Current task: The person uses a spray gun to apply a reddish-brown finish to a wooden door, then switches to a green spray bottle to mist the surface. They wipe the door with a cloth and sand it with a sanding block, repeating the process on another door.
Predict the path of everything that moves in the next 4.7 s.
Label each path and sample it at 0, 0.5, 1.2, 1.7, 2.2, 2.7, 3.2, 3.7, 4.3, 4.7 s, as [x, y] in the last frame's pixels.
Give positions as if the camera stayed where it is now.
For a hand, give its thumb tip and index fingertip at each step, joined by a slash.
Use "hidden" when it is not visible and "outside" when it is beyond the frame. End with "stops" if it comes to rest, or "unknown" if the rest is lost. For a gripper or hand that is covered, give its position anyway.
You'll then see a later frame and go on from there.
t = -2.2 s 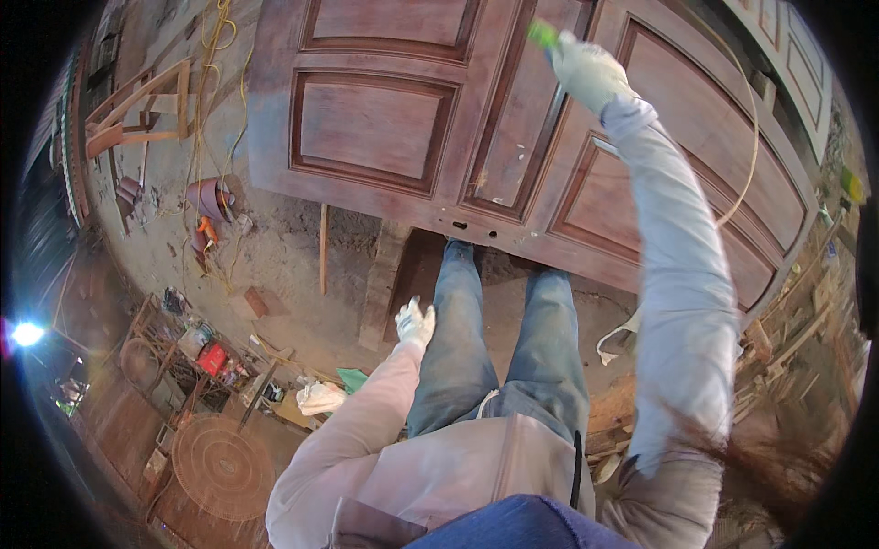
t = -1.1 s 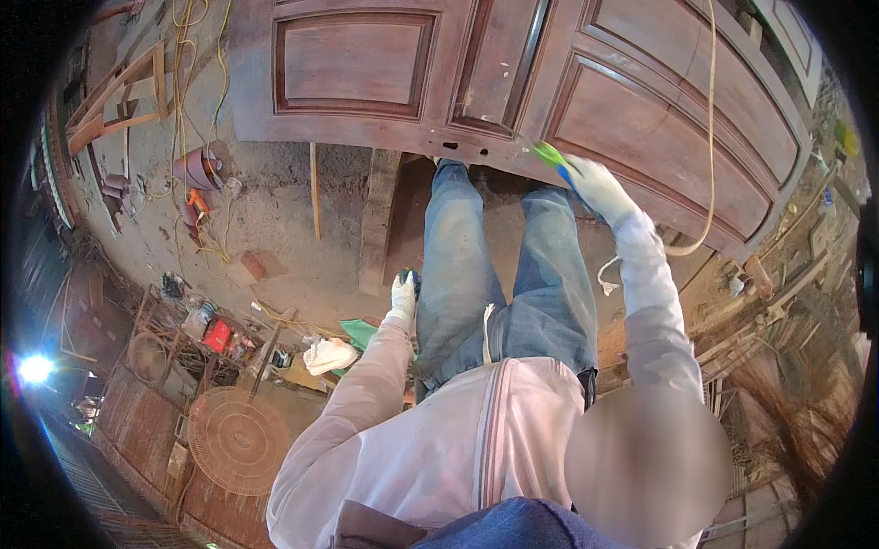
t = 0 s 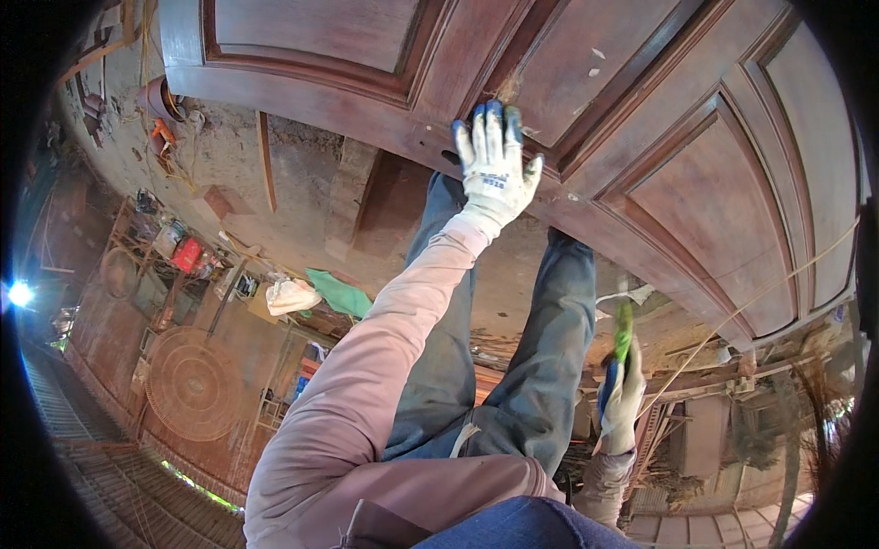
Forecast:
green air blow gun: [624, 334] [695, 312] [776, 248] [579, 167] [488, 323] [314, 262] [424, 276] [389, 307] [443, 285] [414, 283]
thin tan air hose: [749, 305] [792, 253] hidden hidden hidden [764, 132] [718, 400] [655, 388] [735, 176] [746, 252]
reddish-brown sandpaper piece: [196, 121] [196, 121] [196, 121] [196, 121] [196, 121] [196, 121] [196, 121] [197, 119] [165, 159] [236, 191]
left hand: [539, 159]/[512, 112] [476, 172]/[484, 137] [416, 286]/[409, 280] [500, 364]/[505, 362] [410, 342]/[412, 334] [349, 319]/[355, 311] [237, 181]/[236, 177] [220, 125]/[215, 118] [176, 140]/[179, 123] [257, 158]/[263, 137]
right hand: [610, 365]/[620, 340] [675, 357]/[673, 332] [767, 286]/[747, 303] [607, 206]/[616, 157] [500, 331]/[531, 336] [325, 261]/[348, 253] [397, 282]/[427, 286] [367, 307]/[392, 311] [429, 298]/[458, 299] [367, 244]/[392, 226]

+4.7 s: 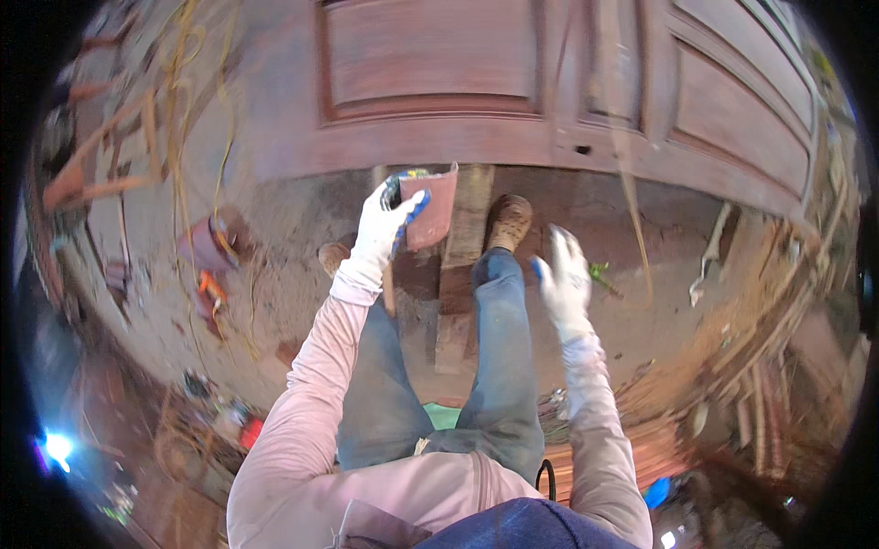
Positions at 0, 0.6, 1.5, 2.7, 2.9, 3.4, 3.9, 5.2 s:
reddish-brown sandpaper piece: [430, 206] [616, 145] [607, 45] [626, 38] [629, 37] [596, 27] [591, 56] [601, 35]
left hand: [423, 194]/[420, 178] [510, 24]/outside [446, 16]/outside [449, 20]/outside stops
right hand: [540, 266]/[558, 235] [554, 155]/[587, 151] [582, 88]/[589, 82] outside [613, 70]/[632, 75] [587, 75]/[595, 67] [581, 113]/[588, 100] [597, 87]/[601, 62]

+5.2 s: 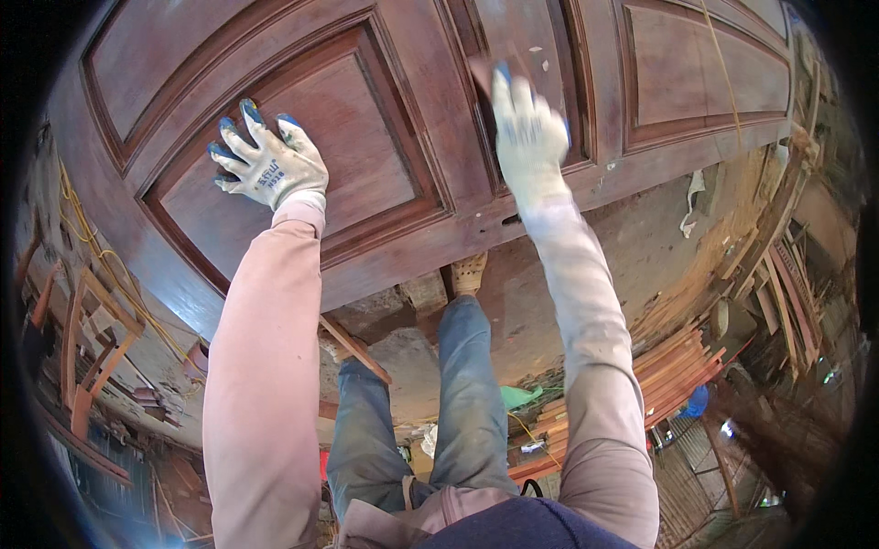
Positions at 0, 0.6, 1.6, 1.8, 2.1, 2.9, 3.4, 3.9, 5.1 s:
green air blow gun: hidden hidden hidden hidden hidden [580, 191] [572, 310] [578, 463] [72, 248]
thin tan air hose: [722, 62] [722, 62] [722, 62] [722, 62] [722, 62] [686, 167] [666, 206] [740, 414] hidden
reddish-brown sandpaper piece: [486, 75] [469, 55] [448, 33] [462, 37] [454, 4] hidden hidden hidden hidden
left hand: [281, 120]/[248, 101] [283, 120]/[250, 100] [282, 130]/[245, 112] [290, 132]/[254, 111] [294, 126]/[255, 106] [258, 107]/[216, 100] [448, 220]/[412, 173] [561, 420]/[566, 421] [370, 482]/[374, 471]
right hand: [509, 113]/[504, 75] [487, 91]/[486, 72] [469, 68]/[465, 47] [479, 69]/[477, 53] [473, 31]/[475, 24] [540, 239]/[565, 240] [557, 366]/[555, 362] [551, 467]/[595, 427] unknown

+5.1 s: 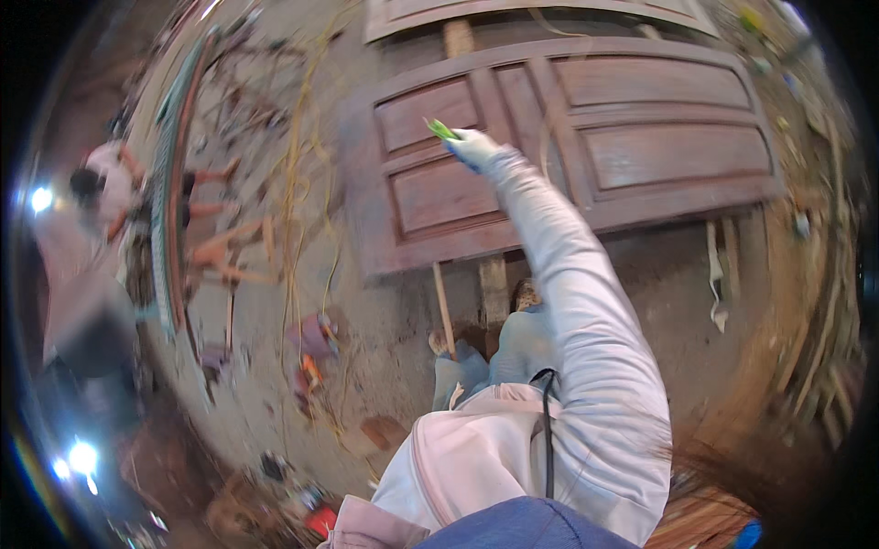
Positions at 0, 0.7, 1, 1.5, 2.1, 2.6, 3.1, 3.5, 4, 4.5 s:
green air blow gun: [442, 132] [603, 315] [602, 427] [627, 346] [691, 519] [721, 470] [711, 205] [728, 141] [766, 130] [778, 270]
thin tan air hose: [545, 144] [489, 239] [441, 307] [571, 392] [791, 408] [769, 382] [760, 219] [812, 186] [834, 158] [831, 131]
left hand: [398, 412]/[405, 412] [411, 319]/[415, 325] [475, 284]/[505, 318] [536, 375]/[544, 365] [746, 322]/[747, 348] [571, 142]/[573, 155] [568, 124]/[579, 124] [636, 142]/[642, 165] [673, 129]/[665, 134] [762, 33]/[755, 28]
right hand: [439, 138]/[443, 148] [598, 323]/[583, 326] [594, 444]/[579, 434] [613, 402]/[598, 378] [672, 530]/[679, 518] [704, 476]/[707, 467] [723, 201]/[716, 215] [742, 136]/[733, 151] [775, 130]/[773, 136] [774, 277]/[768, 284]

